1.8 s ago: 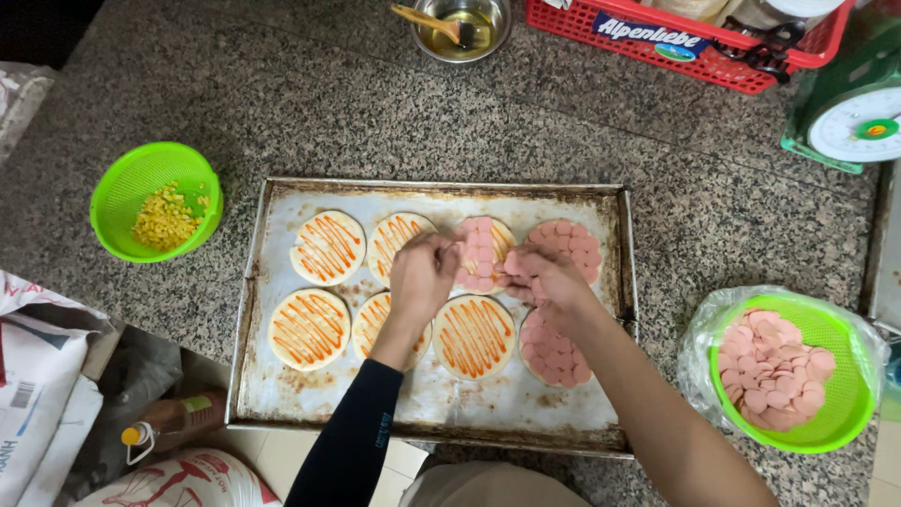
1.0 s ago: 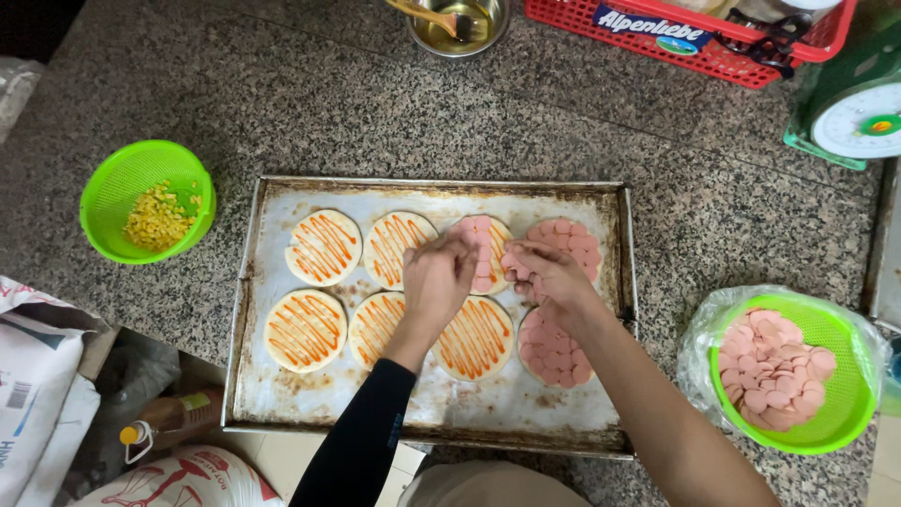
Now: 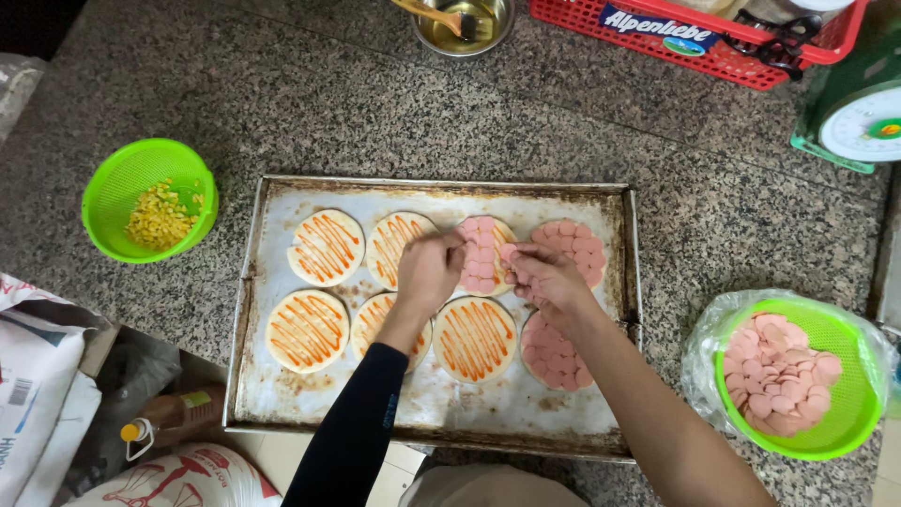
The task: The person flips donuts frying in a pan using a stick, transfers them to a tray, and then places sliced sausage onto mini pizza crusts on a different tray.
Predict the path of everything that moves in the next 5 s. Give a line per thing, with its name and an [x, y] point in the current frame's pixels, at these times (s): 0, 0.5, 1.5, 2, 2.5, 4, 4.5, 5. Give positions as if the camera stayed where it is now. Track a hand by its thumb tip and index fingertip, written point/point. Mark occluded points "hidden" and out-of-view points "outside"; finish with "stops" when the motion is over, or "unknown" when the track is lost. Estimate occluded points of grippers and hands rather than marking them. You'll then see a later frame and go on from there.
left hand: [462, 248]/[462, 244] [467, 238]/[460, 239] [458, 259]/[451, 260] [496, 260]/[490, 251] [476, 246]/[476, 237] [496, 257]/[501, 244] [490, 254]/[491, 252] [490, 263]/[495, 262]
right hand: [513, 254]/[508, 251] [510, 257]/[503, 252] [512, 262]/[507, 259] [514, 251]/[505, 250] [534, 249]/[524, 245] [513, 245]/[501, 247] [508, 248]/[497, 251] [505, 252]/[499, 251]

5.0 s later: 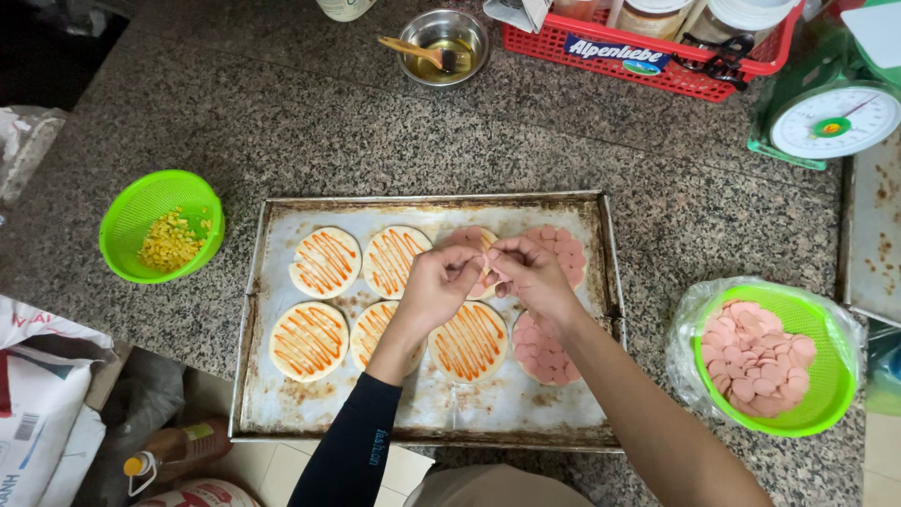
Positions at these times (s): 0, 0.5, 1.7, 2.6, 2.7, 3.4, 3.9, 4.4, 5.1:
handful of sausage slices: [496, 266] [493, 265] [597, 328] [633, 324] [635, 327] [571, 322] [517, 300] [532, 261] [538, 252]
left hand: [480, 263]/[485, 263] [478, 264]/[486, 264] [556, 318]/[545, 315] [577, 325]/[575, 325] [578, 324]/[574, 323] [565, 322]/[577, 298] [500, 300]/[501, 288] [471, 232]/[469, 234] [493, 227]/[484, 225]
right hand: [494, 253]/[490, 253] [493, 256]/[485, 258] [595, 310]/[577, 310] [635, 313]/[623, 305] [634, 313]/[622, 307] [573, 302]/[555, 301] [518, 284]/[503, 286] [530, 256]/[519, 246] [537, 247]/[530, 244]

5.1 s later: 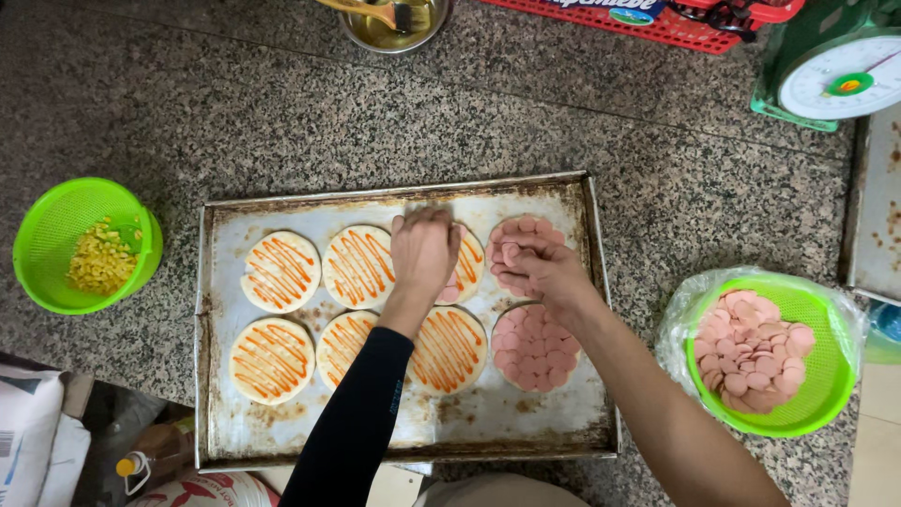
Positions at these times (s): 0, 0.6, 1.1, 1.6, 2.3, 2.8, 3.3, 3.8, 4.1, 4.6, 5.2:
handful of sausage slices: [511, 255] [504, 258] [517, 251] [529, 244] [504, 250] [496, 264] [509, 254] [509, 256] [504, 259] stops
left hand: [457, 226]/[447, 224] [490, 267]/[490, 243] [453, 244]/[454, 241] [461, 239]/[457, 236] [474, 241]/[469, 239] [477, 266]/[470, 264] [460, 252]/[457, 261] [462, 255]/[457, 249] [464, 257]/[457, 248] [464, 257]/[460, 262] [441, 256]/[439, 259]
right hand: [509, 250]/[501, 244] [507, 243]/[502, 231] [519, 243]/[510, 231] [528, 243]/[520, 232] [513, 243]/[503, 235] [498, 253]/[489, 244] [516, 251]/[510, 241] [516, 252]/[508, 245] [511, 255]/[505, 245] stops

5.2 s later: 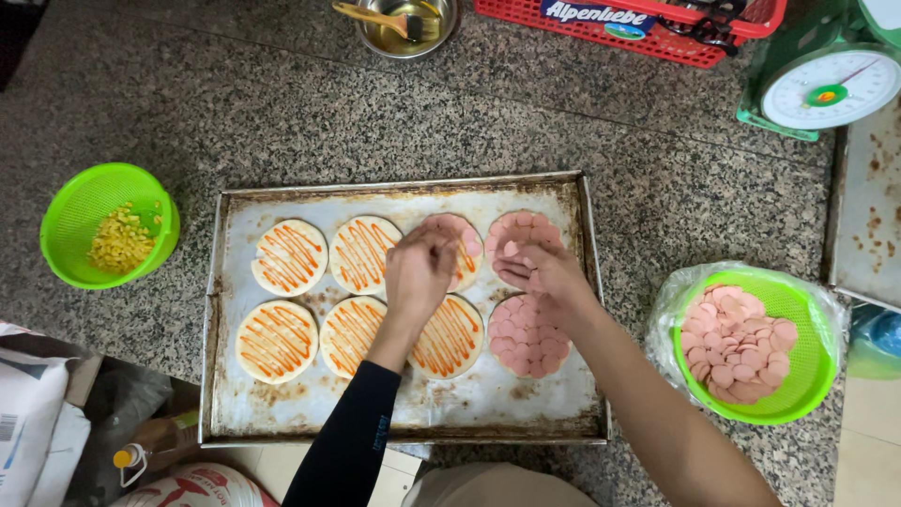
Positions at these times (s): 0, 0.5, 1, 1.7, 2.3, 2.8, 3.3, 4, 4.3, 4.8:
handful of sausage slices: [511, 252] [512, 253] [501, 256] [514, 272] [504, 263] [483, 264] [488, 269] [516, 267] stops
left hand: [452, 242]/[449, 245] [466, 257]/[460, 255] [470, 247]/[457, 263] [461, 262]/[458, 261] [498, 291]/[490, 282] [460, 254]/[464, 257] [458, 261]/[458, 268] [461, 269]/[456, 266] [462, 266]/[455, 269] [461, 263]/[449, 254]
right hand: [516, 248]/[508, 241] [515, 250]/[510, 243] [506, 256]/[501, 252] [514, 238]/[486, 236] [518, 222]/[481, 228] [489, 253]/[475, 243] [489, 267]/[479, 261] [515, 254]/[508, 252] [533, 243]/[504, 239] [530, 244]/[503, 238]

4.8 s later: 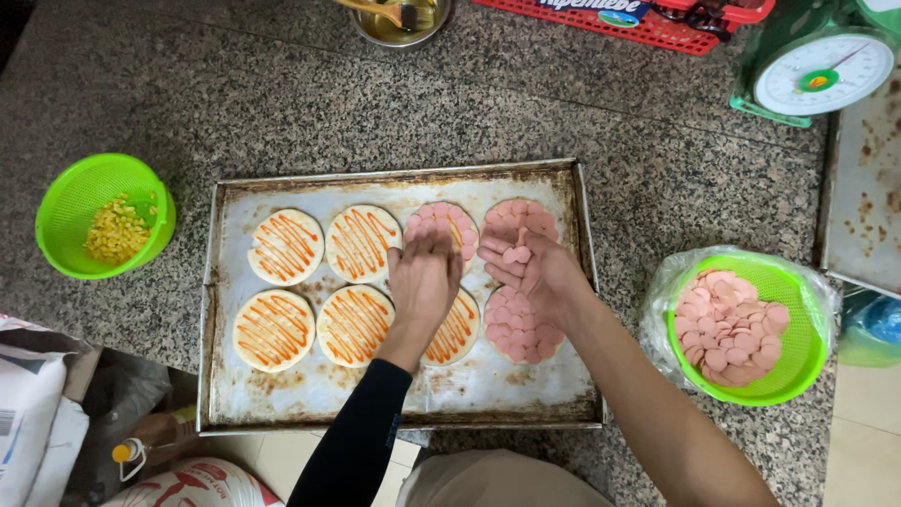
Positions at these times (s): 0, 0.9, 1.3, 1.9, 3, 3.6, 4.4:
handful of sausage slices: [517, 255] [502, 247] [505, 245] [490, 248] [497, 246] [482, 260] [510, 265]
left hand: [458, 253]/[446, 244] [429, 229]/[428, 228] [448, 228]/[441, 231] [470, 239]/[467, 236] [450, 238]/[444, 234] [471, 254]/[470, 248] [440, 239]/[436, 243]
right hand: [526, 235]/[499, 229] [503, 239]/[494, 231] [506, 239]/[499, 230] [497, 249]/[489, 240] [504, 248]/[501, 241] [494, 249]/[482, 248] [506, 246]/[490, 247]

